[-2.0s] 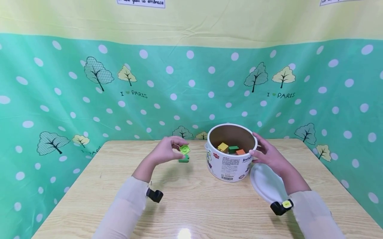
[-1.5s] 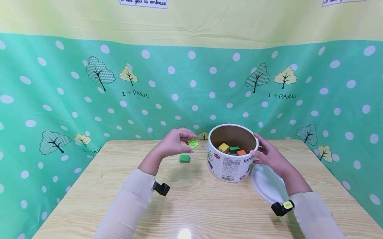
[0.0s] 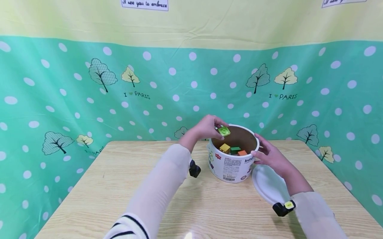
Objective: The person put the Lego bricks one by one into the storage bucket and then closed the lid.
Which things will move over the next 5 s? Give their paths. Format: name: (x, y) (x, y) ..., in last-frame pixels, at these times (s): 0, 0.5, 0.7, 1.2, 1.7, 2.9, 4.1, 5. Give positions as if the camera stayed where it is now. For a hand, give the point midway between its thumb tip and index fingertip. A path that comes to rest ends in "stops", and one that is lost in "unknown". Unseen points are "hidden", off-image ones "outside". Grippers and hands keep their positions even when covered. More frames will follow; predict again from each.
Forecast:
lime green toy brick: (224, 131) (226, 133) (228, 139) hidden hidden hidden hidden hidden
left hand: (224, 133) (226, 135) (226, 135) (224, 135) (220, 134) (197, 141) (183, 156) (183, 162)

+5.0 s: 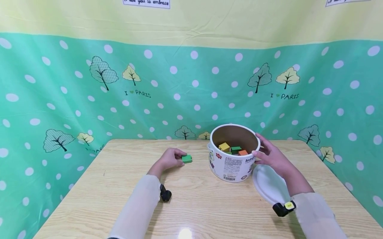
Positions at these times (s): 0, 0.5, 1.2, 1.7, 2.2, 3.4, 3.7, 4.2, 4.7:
dark green toy brick: (187, 159) (186, 159) (190, 154) (191, 148) (196, 143) (216, 130) (223, 129) (229, 132) (235, 153)
left hand: (183, 161) (182, 161) (185, 156) (187, 150) (191, 145) (212, 132) (219, 130) (225, 132) (227, 131)

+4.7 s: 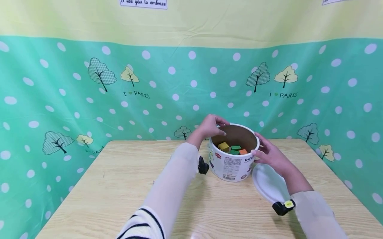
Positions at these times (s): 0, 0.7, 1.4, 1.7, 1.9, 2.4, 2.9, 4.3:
round white bucket lid: (274, 185) (274, 185) (274, 185) (274, 185) (274, 185) (274, 185) (274, 185) (282, 187)
left hand: (226, 130) (221, 136) (213, 149) (211, 158) (212, 162) (219, 175) (231, 182) (264, 194)
right hand: (252, 142) (252, 142) (262, 149) (267, 153) (272, 156) (286, 164) (299, 169) (306, 182)

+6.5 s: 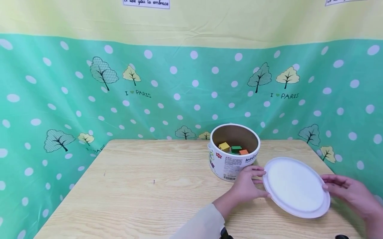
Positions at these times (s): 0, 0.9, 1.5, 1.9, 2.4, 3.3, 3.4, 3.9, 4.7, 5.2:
round white bucket lid: (296, 187) (285, 180) (266, 166) (253, 157) (246, 148) (238, 135) (237, 136) (239, 133) (237, 136) (235, 139)
left hand: (269, 185) (256, 177) (234, 161) (216, 151) (207, 147) (207, 136) (208, 137) (212, 134) (213, 138) (213, 141)
right hand: (321, 184) (314, 176) (299, 164) (285, 158) (278, 150) (267, 138) (265, 139) (265, 133) (259, 139) (257, 144)

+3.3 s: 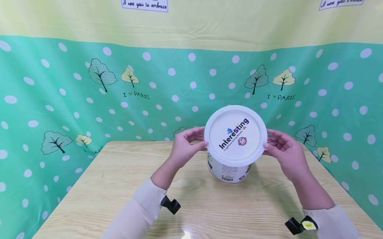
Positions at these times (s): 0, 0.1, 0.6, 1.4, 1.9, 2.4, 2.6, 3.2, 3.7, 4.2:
left hand: (205, 137) (206, 138) (210, 135) (211, 139) (211, 142) (210, 143) (210, 143) (209, 144) (198, 150) (177, 155)
right hand: (264, 139) (262, 139) (262, 134) (257, 139) (254, 144) (252, 146) (252, 147) (252, 148) (259, 154) (266, 159)

